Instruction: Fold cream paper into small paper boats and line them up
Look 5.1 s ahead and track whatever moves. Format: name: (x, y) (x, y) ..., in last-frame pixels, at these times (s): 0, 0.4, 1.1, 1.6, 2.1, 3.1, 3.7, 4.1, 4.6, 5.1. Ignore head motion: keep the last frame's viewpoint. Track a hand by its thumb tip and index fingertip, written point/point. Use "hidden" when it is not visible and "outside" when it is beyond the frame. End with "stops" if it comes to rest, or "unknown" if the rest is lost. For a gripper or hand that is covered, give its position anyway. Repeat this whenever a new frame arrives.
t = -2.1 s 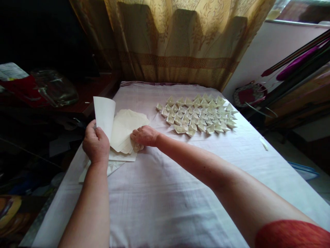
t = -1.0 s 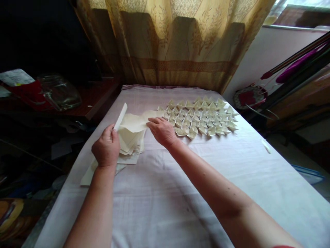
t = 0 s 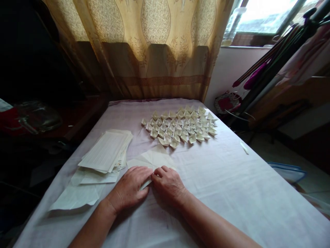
cream paper sheet: (152, 164) (150, 168) (155, 179) (159, 179) (154, 175) stops
left hand: (145, 186)/(155, 176) (135, 179)/(142, 179) (142, 191)/(140, 197) (152, 185)/(157, 175) (164, 203)/(163, 179) (163, 199)/(163, 177) stops
right hand: (153, 179)/(154, 180) (158, 182)/(154, 183) (172, 184)/(176, 194) (169, 178)/(172, 185) (168, 176)/(167, 162) (167, 173)/(165, 174) stops

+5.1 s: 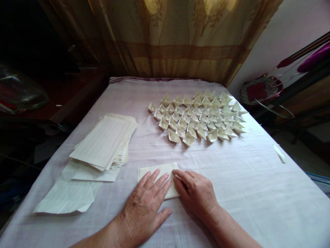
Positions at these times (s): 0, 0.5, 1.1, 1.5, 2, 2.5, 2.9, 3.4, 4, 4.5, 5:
cream paper sheet: (159, 178) (160, 178) (161, 177) (161, 177) (161, 177) (161, 180) (162, 180) (160, 183) (162, 184) (157, 178) (163, 180)
left hand: (169, 208)/(172, 183) (169, 209)/(172, 183) (168, 207)/(172, 183) (166, 204)/(171, 182) (165, 203)/(171, 182) (168, 204)/(171, 182) (167, 216)/(176, 193) (141, 227)/(155, 201) (158, 210)/(151, 201) (166, 189)/(168, 190) (151, 187)/(160, 188)
right hand: (178, 177)/(173, 175) (178, 177)/(173, 175) (180, 174)/(176, 173) (179, 178)/(175, 176) (178, 178)/(174, 176) (174, 204)/(169, 198) (189, 209)/(178, 196) (188, 208)/(177, 197) (182, 197)/(180, 197) (179, 195)/(175, 189) (180, 188)/(173, 185)

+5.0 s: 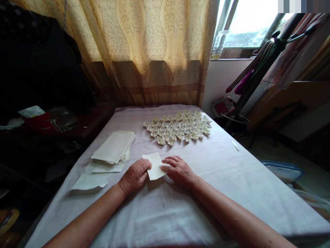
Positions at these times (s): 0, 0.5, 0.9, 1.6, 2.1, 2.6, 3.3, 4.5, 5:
left hand: (146, 170)/(152, 170) (144, 174)/(146, 176) (145, 168)/(149, 163) (151, 175)/(155, 168) (150, 175)/(156, 167) (150, 176)/(156, 168) (150, 175)/(156, 168) (138, 184)/(146, 176) (140, 179)/(145, 171)
right hand: (166, 171)/(161, 169) (162, 167)/(163, 170) (160, 163)/(162, 168) (158, 160)/(158, 163) (159, 162)/(159, 166) (158, 161)/(158, 165) (157, 167)/(159, 164) (162, 167)/(162, 165) (162, 167)/(163, 164)

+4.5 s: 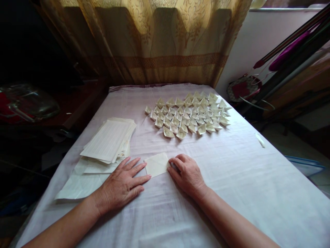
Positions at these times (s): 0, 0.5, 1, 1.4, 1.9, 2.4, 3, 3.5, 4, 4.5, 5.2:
cream paper sheet: (157, 165) (157, 165) (159, 160) (159, 157) (162, 170) (161, 168) (161, 166) stops
left hand: (141, 188)/(151, 178) (144, 183)/(149, 172) (156, 173)/(148, 170) (159, 173)/(152, 167) (159, 178)/(157, 181) (156, 170)/(159, 166) (164, 182)/(168, 172) (162, 180)/(167, 172) (162, 180)/(167, 171) stops
right hand: (169, 167)/(169, 164) (170, 167)/(170, 162) (165, 178)/(160, 173) (162, 169)/(160, 171) (172, 179)/(170, 181) (169, 164)/(170, 167) (168, 163)/(170, 168) (172, 168)/(168, 166) (172, 168)/(168, 166) (171, 167)/(172, 169) (176, 172)/(171, 173)

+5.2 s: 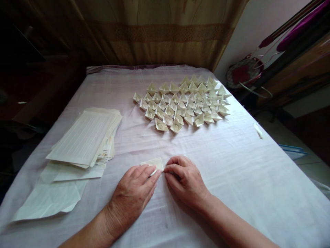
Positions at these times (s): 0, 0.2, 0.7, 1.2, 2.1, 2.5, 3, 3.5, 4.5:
left hand: (153, 181)/(161, 172) (153, 181)/(161, 172) (152, 181)/(163, 172) (151, 181)/(163, 173) (146, 197)/(149, 180) (146, 194)/(146, 182) (139, 192)/(143, 184) (144, 180)/(145, 176) (154, 168)/(151, 161)
right hand: (169, 172)/(163, 173) (168, 172)/(165, 175) (172, 171)/(167, 173) (172, 170)/(166, 170) (167, 179)/(161, 174) (161, 179)/(155, 171) (154, 195)/(153, 165) (154, 192)/(155, 163) (163, 181)/(162, 161)

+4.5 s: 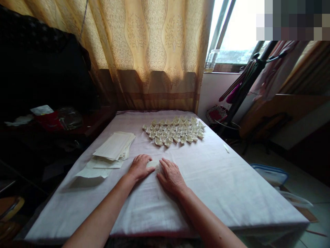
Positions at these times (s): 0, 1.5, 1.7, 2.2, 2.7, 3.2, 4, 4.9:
cream paper sheet: (153, 165) (153, 150) (153, 150) (152, 150) (152, 150) (153, 152) (153, 154) (155, 154)
left hand: (153, 168)/(152, 164) (149, 149)/(154, 145) (150, 150)/(154, 145) (150, 149)/(153, 145) (151, 150)/(153, 145) (152, 150)/(153, 149) (151, 152)/(153, 152) (149, 161)/(156, 157)
right hand: (159, 176)/(158, 163) (171, 141)/(169, 140) (168, 142)/(167, 139) (166, 140)/(169, 140) (165, 140)/(168, 141) (166, 139)/(165, 142) (157, 137)/(158, 136) (165, 157)/(157, 154)

